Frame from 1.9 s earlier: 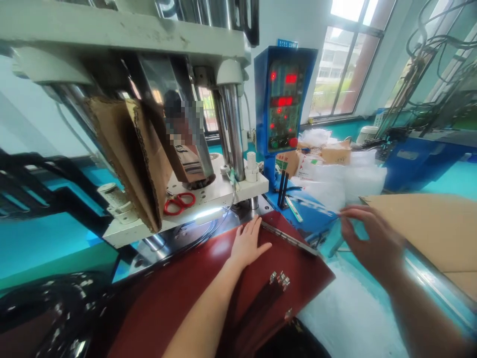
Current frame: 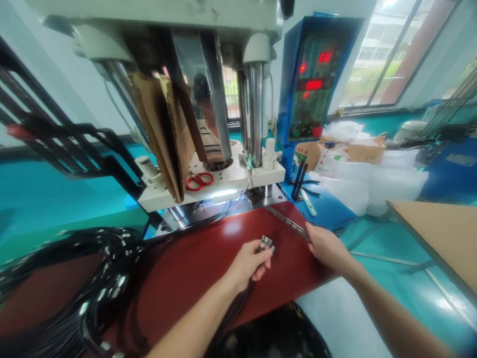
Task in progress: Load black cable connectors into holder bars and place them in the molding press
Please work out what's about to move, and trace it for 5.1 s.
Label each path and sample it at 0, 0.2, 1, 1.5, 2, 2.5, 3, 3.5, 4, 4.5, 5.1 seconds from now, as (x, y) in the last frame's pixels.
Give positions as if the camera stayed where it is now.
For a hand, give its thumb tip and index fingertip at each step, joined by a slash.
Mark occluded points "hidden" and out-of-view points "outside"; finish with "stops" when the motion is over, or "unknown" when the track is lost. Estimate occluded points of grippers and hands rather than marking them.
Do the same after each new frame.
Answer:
long metal holder bar: (293, 226) (290, 229) (274, 234) (277, 234) (274, 237) (275, 235) (268, 235) (270, 238) (269, 239) stops
bunch of black cables with metal connectors: (252, 268) (249, 269) (257, 273) (252, 271) (254, 274) (250, 273) (249, 275) (238, 273) (244, 271) stops
left hand: (275, 250)/(269, 254) (271, 248)/(265, 253) (282, 261)/(279, 265) (272, 246)/(272, 254) (276, 256)/(274, 262) (269, 244)/(265, 248) (272, 248)/(268, 253) (251, 234)/(252, 235) (262, 242)/(254, 246) (266, 244)/(262, 247) (252, 230)/(253, 231)
right hand: (309, 237)/(302, 227) (305, 248)/(303, 244) (282, 243)/(274, 241) (284, 243)/(278, 235) (281, 245)/(276, 235) (282, 245)/(278, 234) (277, 248)/(273, 236) (279, 248)/(275, 237) (279, 249)/(274, 240) stops

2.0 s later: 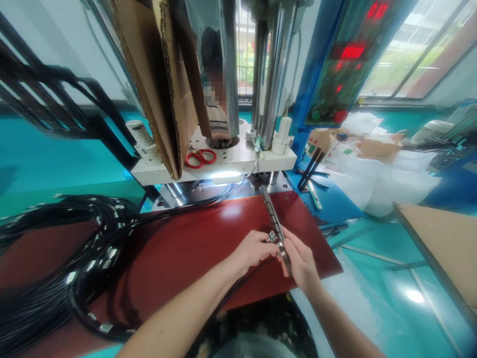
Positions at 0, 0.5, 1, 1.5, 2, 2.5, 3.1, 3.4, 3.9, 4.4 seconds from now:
long metal holder bar: (277, 229) (279, 227) (270, 225) (272, 229) (271, 230) (271, 232) (270, 232) (271, 229) (264, 232) (268, 232)
bunch of black cables with metal connectors: (252, 264) (248, 262) (247, 264) (235, 261) (242, 259) stops
left hand: (277, 248)/(275, 254) (271, 235)/(266, 239) (274, 240)/(269, 244) (253, 222)/(253, 224) (264, 233)/(255, 236) (268, 234)/(263, 237) (255, 218)/(256, 220) (255, 220)/(249, 224) (262, 227)/(254, 231) (252, 219)/(249, 227)
right hand: (284, 238)/(279, 226) (285, 238)/(281, 226) (279, 240)/(275, 227) (282, 240)/(277, 228) (281, 241)/(275, 230) (281, 242)/(274, 230) (279, 241)/(274, 230) (281, 240)/(277, 229) (275, 244)/(270, 231) (279, 242)/(274, 231)

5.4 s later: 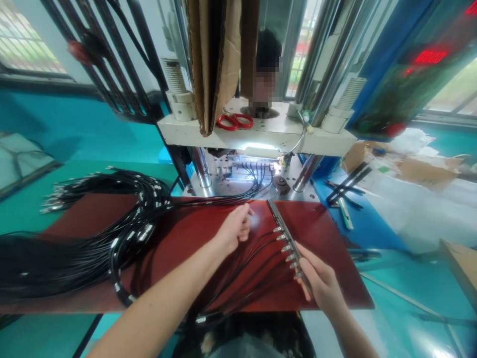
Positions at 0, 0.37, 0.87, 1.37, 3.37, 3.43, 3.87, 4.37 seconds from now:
long metal holder bar: (289, 244) (289, 246) (285, 245) (278, 238) (272, 233) stops
bunch of black cables with metal connectors: (259, 264) (259, 266) (257, 266) (251, 255) hidden hidden hidden hidden
long metal holder bar: (252, 163) (252, 163) (252, 163) (252, 163) (252, 163) (253, 161) (256, 184) (323, 209)
bunch of black cables with metal connectors: (252, 192) (252, 192) (252, 192) (251, 190) (262, 193) (264, 195) (274, 228) hidden
left hand: (251, 204)/(254, 216) (269, 226)/(264, 230) (270, 227)/(266, 229) (249, 199)/(241, 190) (259, 208)/(259, 206) (268, 218)/(267, 214) (286, 223)/(293, 229) unknown
right hand: (300, 258)/(294, 243) (299, 258)/(292, 244) (296, 259)/(288, 245) (287, 264)/(282, 245) unknown

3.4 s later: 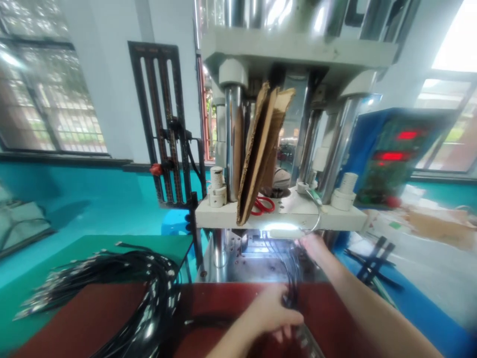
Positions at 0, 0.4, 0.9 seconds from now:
long metal holder bar: (274, 239) (294, 280) (371, 308)
bunch of black cables with metal connectors: (291, 280) (321, 341) hidden
left hand: (303, 318)/(298, 308) (332, 331)/(342, 341) unknown
right hand: (300, 221)/(295, 224) (330, 267)/(327, 271) (409, 316)/(405, 316)

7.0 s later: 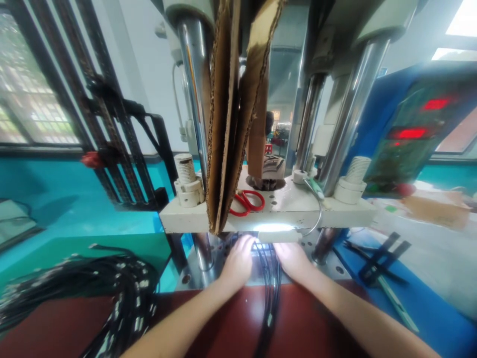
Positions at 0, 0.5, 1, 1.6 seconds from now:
left hand: (251, 255)/(258, 242) (246, 255)/(260, 244) (277, 250)/(277, 237) (277, 250)/(275, 237)

